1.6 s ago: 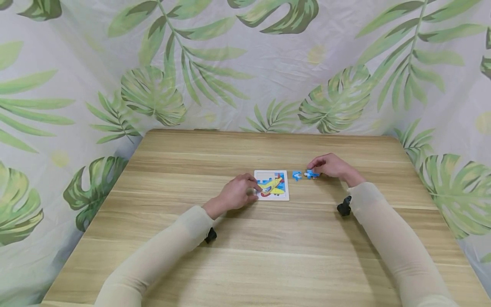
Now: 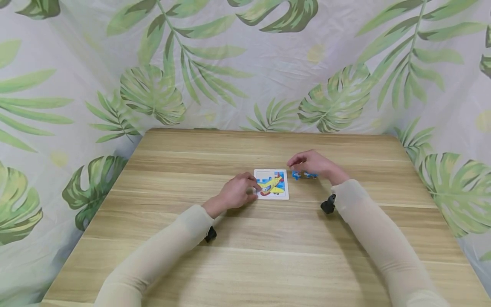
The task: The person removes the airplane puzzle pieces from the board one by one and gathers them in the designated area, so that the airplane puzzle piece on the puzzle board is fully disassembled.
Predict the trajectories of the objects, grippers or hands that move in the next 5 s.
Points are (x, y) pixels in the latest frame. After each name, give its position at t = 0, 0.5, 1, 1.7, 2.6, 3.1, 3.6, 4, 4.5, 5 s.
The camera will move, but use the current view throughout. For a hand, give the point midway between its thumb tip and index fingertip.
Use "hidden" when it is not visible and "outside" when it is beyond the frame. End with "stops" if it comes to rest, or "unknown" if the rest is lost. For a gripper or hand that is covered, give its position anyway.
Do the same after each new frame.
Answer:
right hand: (281, 166) (270, 170) (265, 174) (263, 174) (265, 173) (266, 171) (266, 172) (267, 174) stops

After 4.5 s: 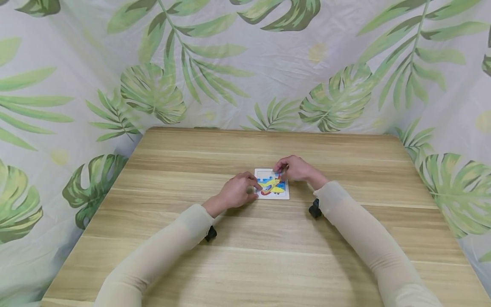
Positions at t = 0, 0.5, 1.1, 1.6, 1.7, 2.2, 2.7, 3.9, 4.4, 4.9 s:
blue, red and yellow airplane tail puzzle piece: (279, 176) (279, 175) (280, 176) (279, 176) (279, 176) (279, 175) (279, 172) (284, 171) (294, 169) (308, 170)
right hand: (268, 175) (269, 176) (268, 177) (268, 176) (268, 175) (269, 174) (269, 169) (274, 164) (283, 163) (297, 163)

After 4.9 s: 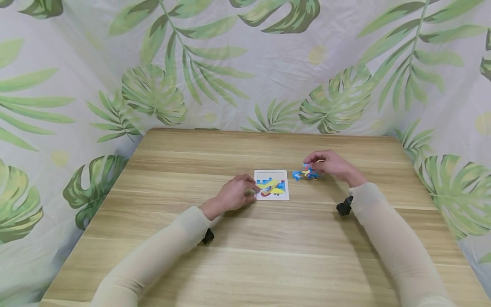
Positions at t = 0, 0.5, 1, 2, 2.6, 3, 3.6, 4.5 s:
blue, red and yellow airplane tail puzzle piece: (308, 171) (319, 172) (328, 173) stops
right hand: (297, 164) (309, 166) (318, 168) (320, 169) (310, 165) (299, 164) (282, 167) (261, 172)

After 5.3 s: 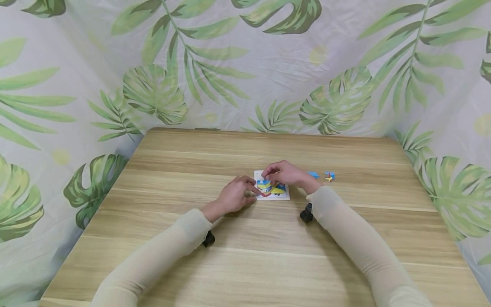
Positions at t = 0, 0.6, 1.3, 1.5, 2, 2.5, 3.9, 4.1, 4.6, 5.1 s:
blue puzzle piece with yellow wing tip: (262, 184) (263, 184) (263, 184) (263, 184) (262, 183) (262, 183) (265, 181) (267, 179) (275, 178) (286, 177)
right hand: (255, 176) (255, 177) (256, 177) (255, 177) (255, 178) (255, 179) (257, 176) (259, 175) (267, 172) (277, 173)

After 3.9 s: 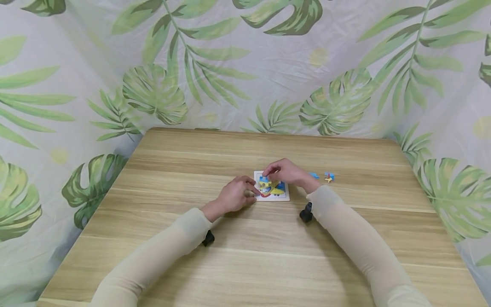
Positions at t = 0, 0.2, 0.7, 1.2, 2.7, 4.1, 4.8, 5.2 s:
blue puzzle piece with yellow wing tip: (265, 182) (267, 180) (275, 178) (286, 178) (298, 187) stops
right hand: (257, 177) (259, 176) (267, 173) (277, 173) (289, 182) (279, 178) (267, 177) (263, 176)

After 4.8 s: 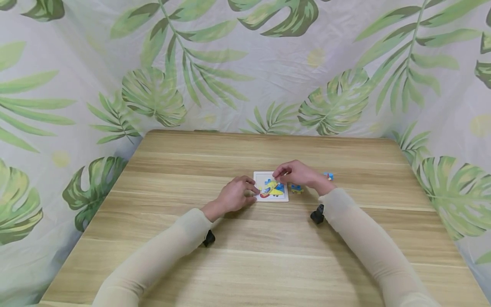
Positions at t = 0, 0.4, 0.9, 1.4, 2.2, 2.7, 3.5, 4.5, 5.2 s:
yellow and blue airplane body puzzle piece: (271, 185) (271, 185) (271, 184) (271, 185) (271, 183) (270, 183) (272, 182) (289, 180) (302, 180)
right hand: (266, 178) (262, 177) (260, 178) (260, 177) (261, 178) (261, 178) (263, 177) (281, 174) (295, 174)

